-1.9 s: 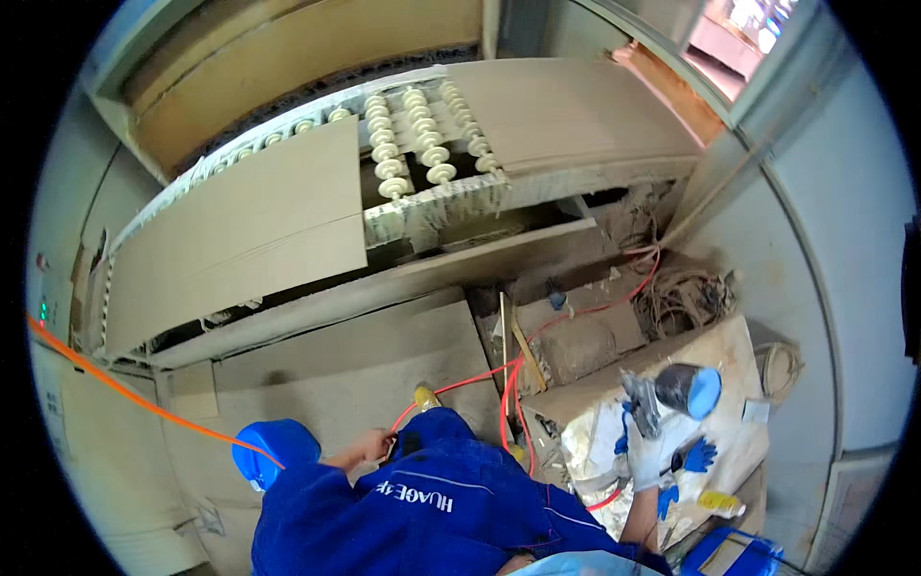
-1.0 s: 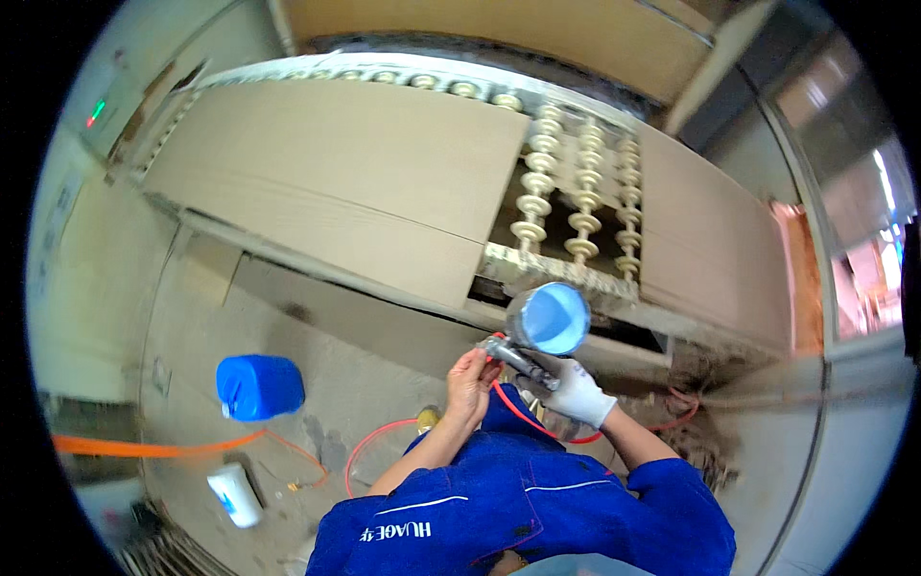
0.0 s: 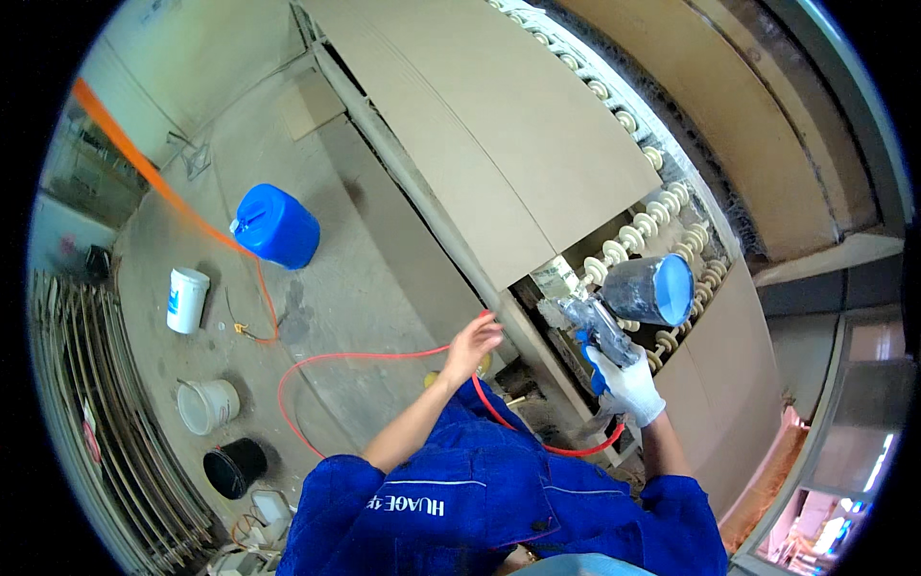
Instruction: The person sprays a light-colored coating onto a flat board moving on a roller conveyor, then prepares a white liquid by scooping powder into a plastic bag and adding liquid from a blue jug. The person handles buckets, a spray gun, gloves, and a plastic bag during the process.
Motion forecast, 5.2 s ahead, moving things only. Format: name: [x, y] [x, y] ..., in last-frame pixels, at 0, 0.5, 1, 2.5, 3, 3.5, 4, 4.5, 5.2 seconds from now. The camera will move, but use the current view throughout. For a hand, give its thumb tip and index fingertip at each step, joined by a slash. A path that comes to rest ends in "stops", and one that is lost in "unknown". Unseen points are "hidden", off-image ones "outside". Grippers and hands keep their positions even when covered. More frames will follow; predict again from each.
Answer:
spray gun with blue-topped cup: [610, 311] [608, 321] [675, 326] [582, 305] [652, 243] [689, 208] [688, 204] [632, 250] [670, 190]
red air hose: [481, 395] [418, 379] [384, 376] [364, 439] [468, 402] [515, 376] [507, 384] [449, 414] [442, 345]
left hand: [498, 338]/[496, 313] [539, 346]/[540, 335] [584, 401]/[582, 347] [322, 423]/[309, 432] [431, 398]/[415, 414] [475, 370]/[456, 386] [461, 376]/[445, 393] [402, 411]/[391, 421] [382, 321]/[366, 347]
right hand: [585, 352]/[584, 339] [589, 369]/[592, 333] [644, 389]/[644, 332] [576, 335]/[580, 320] [649, 266]/[652, 262] [685, 227]/[687, 229] [681, 223]/[684, 223] [625, 273]/[625, 268] [652, 209]/[653, 212]

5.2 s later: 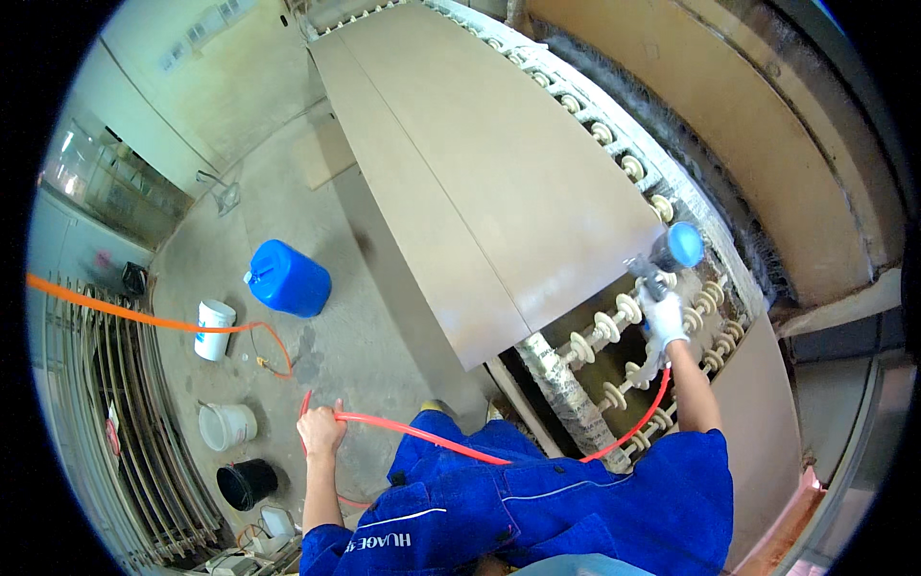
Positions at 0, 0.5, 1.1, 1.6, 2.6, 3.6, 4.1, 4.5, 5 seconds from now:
spray gun with blue-topped cup: [661, 264] [601, 206] [545, 148] [497, 103] [399, 57] [386, 13] [365, 0] [349, 1] [318, 18]
red air hose: [396, 426] [340, 356] [304, 291] [301, 238] [269, 182] [266, 92] [258, 85] [255, 80] [259, 101]
left hand: [339, 402]/[329, 420] [296, 328]/[288, 350] [267, 263]/[265, 286] [270, 226]/[268, 253] [249, 185]/[243, 205] [251, 95]/[243, 110] [241, 91]/[237, 98] [239, 85]/[233, 94] [244, 105]/[240, 114]
right hand: [636, 290]/[639, 290] [579, 231]/[584, 239] [519, 167]/[522, 177] [471, 123]/[479, 131] [391, 67]/[397, 73] [372, 26]/[376, 28] [354, 12]/[356, 15] [342, 11]/[345, 12] [312, 25]/[317, 27]

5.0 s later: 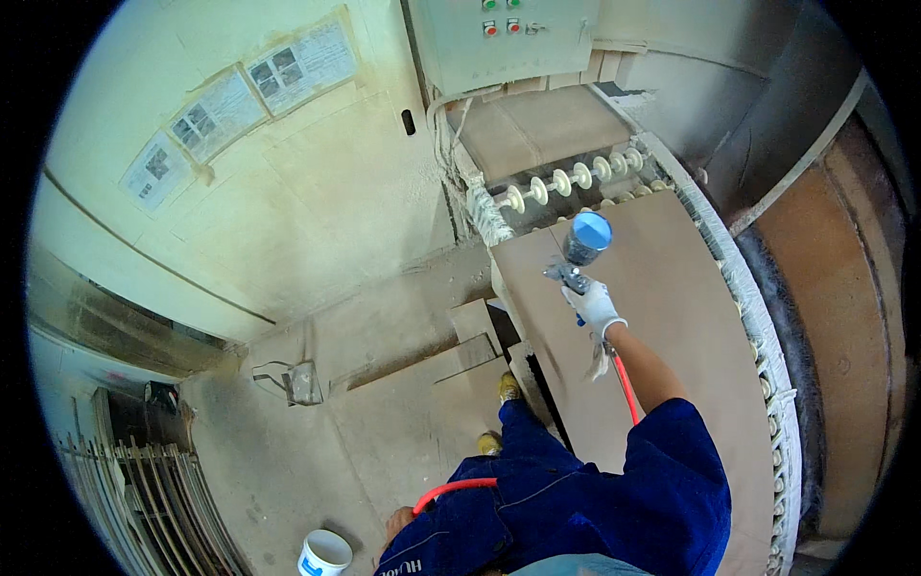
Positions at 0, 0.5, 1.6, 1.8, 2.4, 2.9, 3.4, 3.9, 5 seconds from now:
spray gun with blue-topped cup: [576, 259] [626, 216] [712, 190] [708, 193] [668, 225] [547, 210] [335, 235] [259, 294] [331, 316]
red air hose: [449, 487] [467, 467] hidden hidden [691, 333] [619, 352] [484, 367] [410, 399] [443, 414]
left hand: [423, 509]/[416, 519] [428, 465]/[422, 480] [446, 398]/[436, 404] [445, 399]/[435, 402] [439, 401]/[430, 398] [453, 315]/[464, 312] [374, 286]/[391, 280] [305, 333]/[319, 342] [378, 354]/[389, 363]
right hand: [566, 290]/[572, 292] [622, 239]/[626, 240] [699, 207]/[706, 204] [692, 208]/[699, 211] [656, 245]/[658, 239] [531, 243]/[536, 230] [342, 269]/[346, 250] [394, 189]/[399, 172] [355, 225]/[340, 214]

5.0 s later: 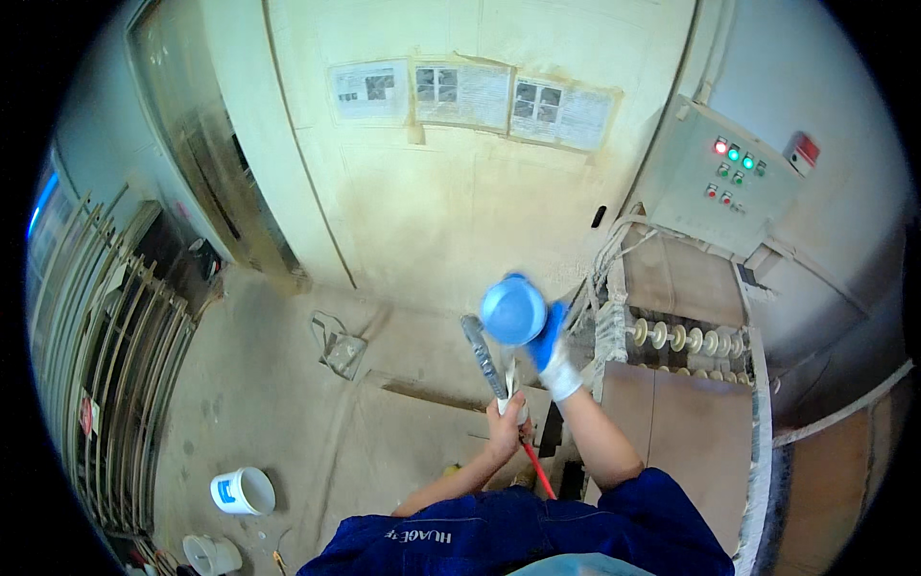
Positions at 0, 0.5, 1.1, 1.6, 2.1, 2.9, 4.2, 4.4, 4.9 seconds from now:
spray gun with blue-topped cup: [497, 337] [537, 334] [724, 382] [775, 396] [785, 398] [765, 388] outside outside hidden
red air hose: [538, 467] [552, 484] [691, 500] [726, 488] [714, 492] [729, 485] outside outside outside
left hand: [517, 392]/[518, 404] [552, 407]/[550, 402] [510, 450]/[503, 449] [497, 439]/[483, 446] [516, 431]/[501, 440] [481, 458]/[468, 467] outside outside outside
right hand: [589, 291]/[565, 269] [524, 389]/[530, 382] [701, 401]/[703, 398] [755, 408]/[755, 412] [766, 403]/[768, 406] [747, 404]/[751, 403] outside outside outside

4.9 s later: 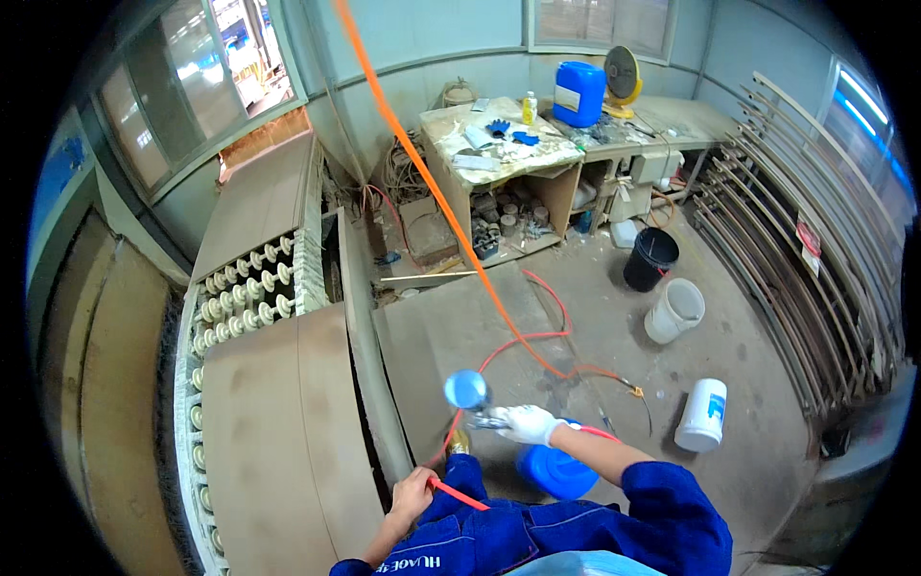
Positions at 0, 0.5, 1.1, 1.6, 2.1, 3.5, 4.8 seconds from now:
spray gun with blue-topped cup: [473, 406] [471, 209] [694, 192] [630, 142] [565, 123] [550, 122] [550, 122]
red air hose: [455, 492] [412, 367] [519, 259] [539, 238] [534, 262] [539, 187] [539, 187]
blue and gray work glove: [498, 128] [498, 128] [498, 128] [498, 128] [498, 128] [505, 124] [603, 162]
left hand: [429, 481]/[432, 476] [392, 338]/[387, 341] [487, 229]/[480, 234] [526, 201]/[524, 204] [430, 259]/[426, 259] [501, 126]/[501, 129] [605, 162]/[617, 165]
right hand: [500, 432]/[492, 418] [475, 245]/[476, 233] [685, 209]/[686, 207] [628, 162]/[629, 162] [561, 137]/[563, 137] [594, 216]/[595, 221] [586, 166]/[588, 172]

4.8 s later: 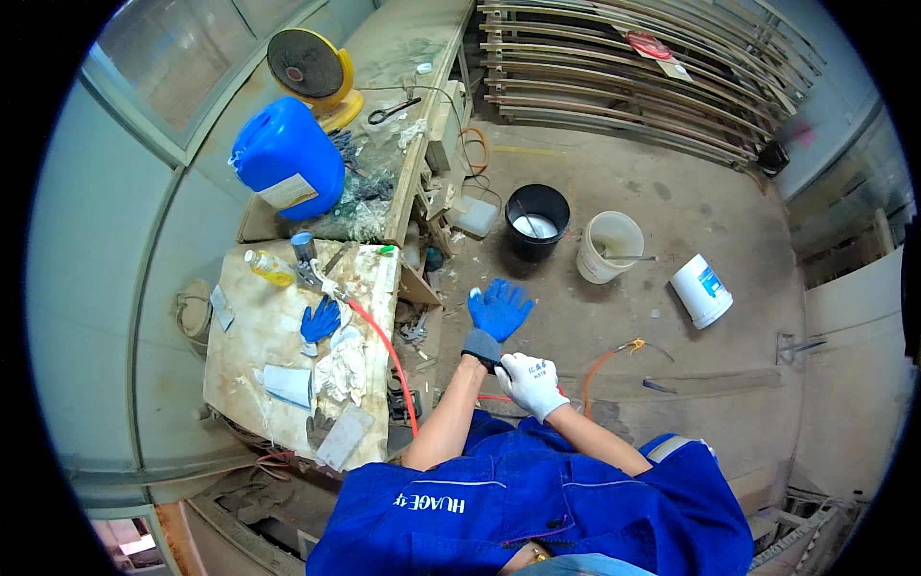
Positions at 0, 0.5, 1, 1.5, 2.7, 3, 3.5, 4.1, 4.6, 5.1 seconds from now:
blue and gray work glove: [497, 315] [451, 359] hidden hidden hidden hidden hidden hidden hidden hidden
left hand: [480, 289]/[505, 281] [410, 334]/[454, 305] [324, 474]/[335, 471] [306, 423]/[311, 444] [320, 433]/[319, 440] [313, 430]/[305, 436] [284, 422]/[266, 423] [287, 426]/[285, 427] [288, 433]/[300, 433] [301, 419]/[304, 436]
right hand: [502, 371]/[510, 371] [460, 438]/[471, 431] [507, 395]/[519, 391] [512, 406]/[529, 405] [505, 418]/[522, 418] [507, 421]/[523, 420] [507, 417]/[522, 417] [494, 419]/[511, 419] [506, 425]/[518, 419] [499, 426]/[513, 424]

